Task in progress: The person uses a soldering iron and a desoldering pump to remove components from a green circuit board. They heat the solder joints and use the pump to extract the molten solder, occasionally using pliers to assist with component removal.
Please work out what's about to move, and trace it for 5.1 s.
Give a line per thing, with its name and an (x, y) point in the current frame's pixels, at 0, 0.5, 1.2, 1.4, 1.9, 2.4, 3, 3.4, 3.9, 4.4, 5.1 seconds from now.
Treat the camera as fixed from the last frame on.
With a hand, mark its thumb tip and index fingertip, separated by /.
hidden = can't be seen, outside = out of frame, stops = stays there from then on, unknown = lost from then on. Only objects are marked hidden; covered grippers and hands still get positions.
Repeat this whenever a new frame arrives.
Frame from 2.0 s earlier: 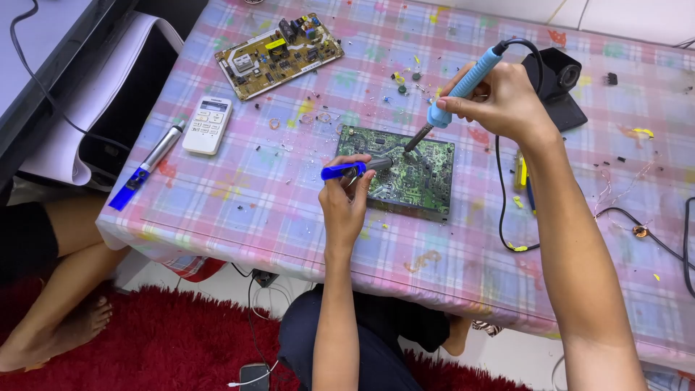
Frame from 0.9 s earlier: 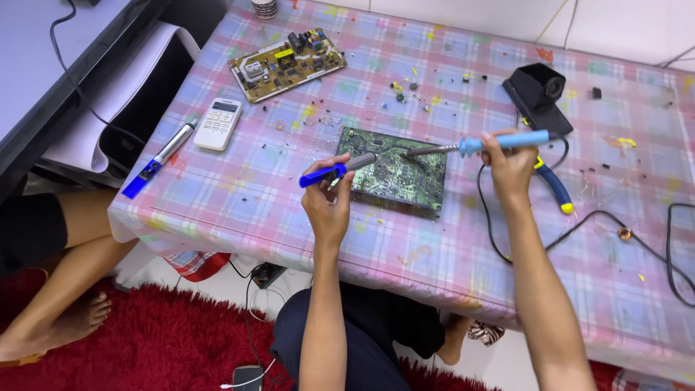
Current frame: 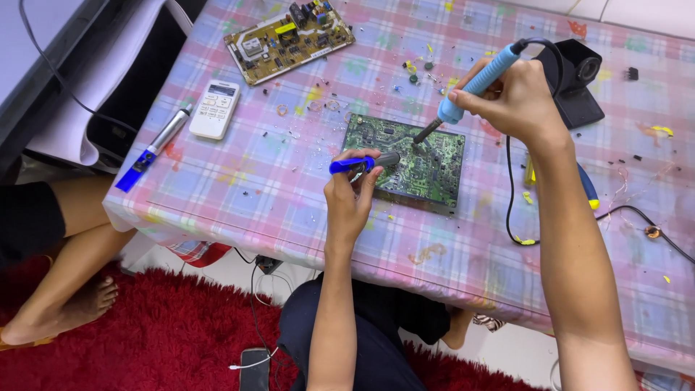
light blue soldering iron: (465, 93) (462, 97) (461, 103) (458, 100) (466, 92) (467, 92) (467, 94) (465, 91) (499, 114) (502, 145) (479, 100)
left hand: (377, 170)/(364, 153) (379, 174)/(362, 154) (379, 172)/(362, 157) (377, 172)/(361, 157) (378, 168)/(362, 153) (382, 164)/(368, 151) (383, 163)/(370, 152) (372, 163)/(357, 152) (364, 158)/(345, 151) (368, 157)/(350, 148) (377, 159)/(361, 145)
right hand: (451, 95)/(458, 96) (447, 102)/(455, 99) (446, 114)/(451, 106) (445, 112)/(446, 103) (452, 103)/(457, 90) (456, 99)/(460, 92) (455, 105)/(460, 93) (449, 96)/(459, 92) (499, 102)/(503, 115) (503, 130)/(503, 139) (469, 100)/(475, 103)

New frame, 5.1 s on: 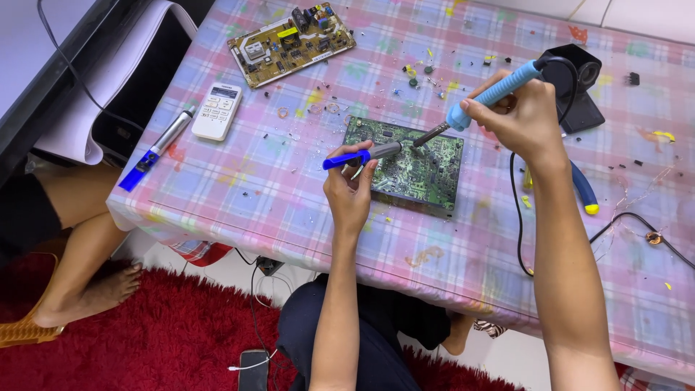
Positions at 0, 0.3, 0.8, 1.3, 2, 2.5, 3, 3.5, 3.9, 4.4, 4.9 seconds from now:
light blue soldering iron: (476, 104) (468, 102) (466, 100) (475, 101) (510, 130) (525, 136) (504, 141) (503, 141) (503, 140) (442, 95) (445, 89)
blue and silver desoldering pump: (363, 156) (365, 157) (367, 157) (368, 157) (387, 137) (321, 159) (307, 158) (307, 160) (305, 159) (278, 170) (275, 188)
left hand: (374, 162)/(358, 148) (376, 162)/(362, 149) (377, 162)/(361, 149) (379, 162)/(363, 147) (404, 145)/(393, 132) (334, 159)/(319, 148) (319, 159)/(303, 149) (319, 161)/(306, 150) (318, 159)/(305, 150) (272, 158)/(270, 155) (225, 209)/(277, 198)
right hand: (466, 104)/(472, 108) (456, 103)/(463, 104) (452, 100)/(458, 102) (465, 99)/(470, 104) (509, 119)/(513, 121) (536, 124)/(540, 136) (512, 130)/(517, 140) (512, 130)/(515, 139) (510, 127)/(515, 137) (428, 106)/(435, 98) (430, 98)/(438, 95)

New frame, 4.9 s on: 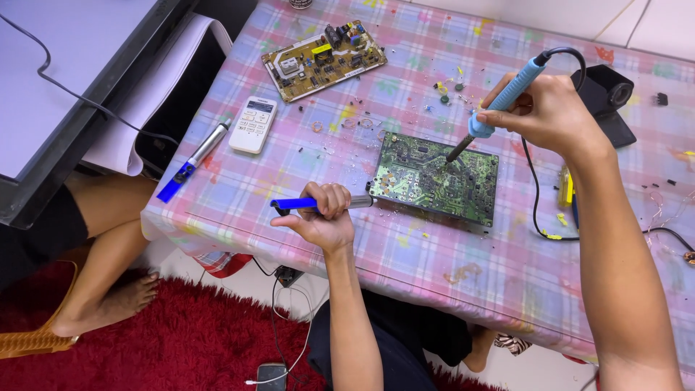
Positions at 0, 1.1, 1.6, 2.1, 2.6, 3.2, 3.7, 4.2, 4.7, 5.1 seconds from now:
left hand: (276, 224)/(322, 213) (318, 194)/(318, 191) (320, 191)/(313, 200) (321, 191)/(315, 191) (322, 190)/(317, 189) (323, 190)/(318, 189) (323, 190)/(317, 189) (320, 192)/(313, 186) (321, 194)/(315, 191) (321, 194)/(315, 193)

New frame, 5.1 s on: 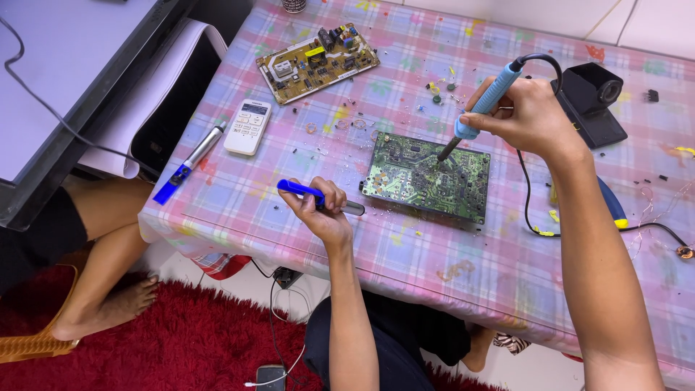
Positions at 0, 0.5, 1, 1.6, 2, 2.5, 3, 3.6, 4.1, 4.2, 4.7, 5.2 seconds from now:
light blue soldering iron: (478, 112) (476, 113) (508, 110) (515, 119) (526, 131) (548, 154) (543, 157) (549, 154) (553, 153) (553, 153) (555, 153) (545, 154)
blue and silver desoldering pump: (320, 197) (320, 197) (313, 183) (386, 168) (397, 167) (414, 161) (386, 165) (348, 167) (352, 165) (353, 165) (360, 165) (361, 165)
left hand: (313, 193)/(307, 191) (315, 191)/(309, 191) (317, 178)/(300, 167) (399, 172)/(386, 160) (411, 173)/(396, 158) (426, 170)/(415, 152) (399, 167)/(387, 155) (360, 167)/(343, 159) (363, 166)/(347, 157) (364, 166)/(348, 157) (372, 164)/(361, 158) (373, 164)/(363, 157)
right hand: (462, 119)/(470, 118) (460, 119)/(469, 116) (499, 108)/(505, 107) (504, 113)/(508, 117) (521, 118)/(526, 127) (555, 143)/(557, 150) (550, 145)/(553, 156) (559, 143)/(563, 152) (565, 141)/(568, 151) (566, 141)/(568, 151) (567, 142)/(569, 151) (555, 145)/(556, 152)

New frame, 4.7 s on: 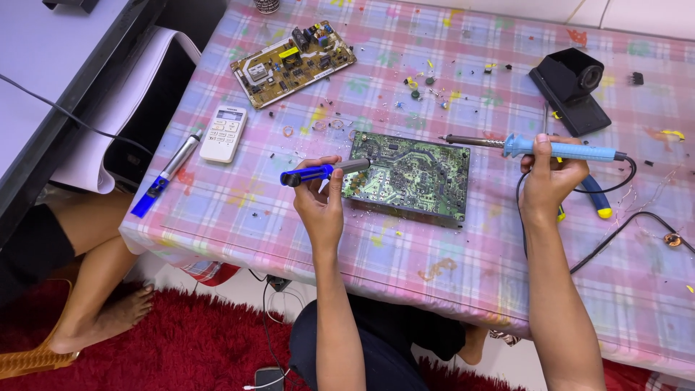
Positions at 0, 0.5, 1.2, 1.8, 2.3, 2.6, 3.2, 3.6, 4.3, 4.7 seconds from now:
light blue soldering iron: (531, 147) (520, 149) (510, 151) (512, 150) (512, 150) (512, 150) (643, 114) (675, 99) (647, 109) (646, 115)
blue and silver desoldering pump: (326, 172) (328, 172) (331, 171) (329, 171) (328, 171) (329, 172) (332, 170) (345, 169) stops
left hand: (338, 170)/(328, 164) (340, 170)/(330, 163) (344, 169)/(326, 164) (343, 169)/(324, 164) (342, 169)/(325, 164) (343, 170)/(324, 165) (344, 169)/(332, 162) (354, 169)/(344, 161) stops
right hand: (542, 135)/(545, 144) (528, 139)/(530, 147) (514, 140)/(516, 144) (517, 139)/(518, 143) (516, 139)/(517, 143) (516, 139)/(517, 143) (660, 114)/(657, 121) (694, 91)/(679, 95) (670, 105)/(664, 113) (663, 109)/(658, 118)

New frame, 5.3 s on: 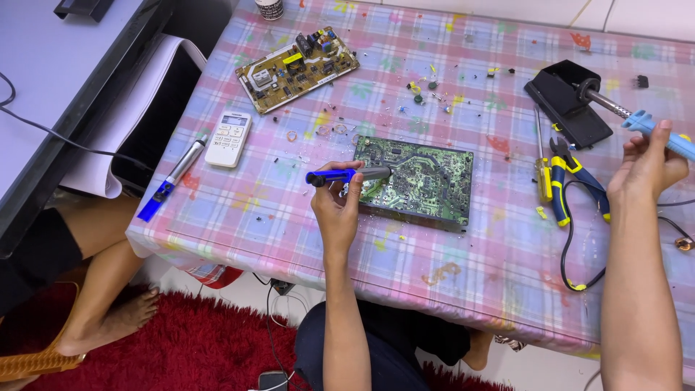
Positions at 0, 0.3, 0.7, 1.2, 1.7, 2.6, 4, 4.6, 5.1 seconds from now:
light blue soldering iron: (650, 127) (650, 127) (650, 127) (650, 127) (650, 127) (650, 127) (673, 140) (590, 171) (539, 172)
blue and silver desoldering pump: (349, 175) (350, 176) (346, 179) (344, 178) (346, 179) (353, 178) (344, 168) (390, 164) (344, 170)
blue and yellow pliers: (568, 175) (568, 175) (568, 175) (568, 176) (545, 181) (538, 182) (547, 182) stops
yellow-handled screwdriver: (542, 159) (542, 159) (537, 164) (520, 163) stops
left hand: (360, 175)/(349, 167) (360, 177)/(349, 168) (356, 179)/(346, 170) (355, 178)/(347, 170) (356, 178)/(344, 171) (365, 179)/(352, 170) (360, 164)/(349, 158) (404, 166)/(395, 154) (356, 166)/(346, 157)
right hand: (666, 120)/(661, 132) (572, 157)/(579, 148) (536, 187)/(545, 175) (538, 193)/(557, 174) (519, 203)/(522, 185) (511, 196)/(514, 186) (686, 145)/(686, 139) (592, 160)/(590, 165) (534, 164)/(536, 167)

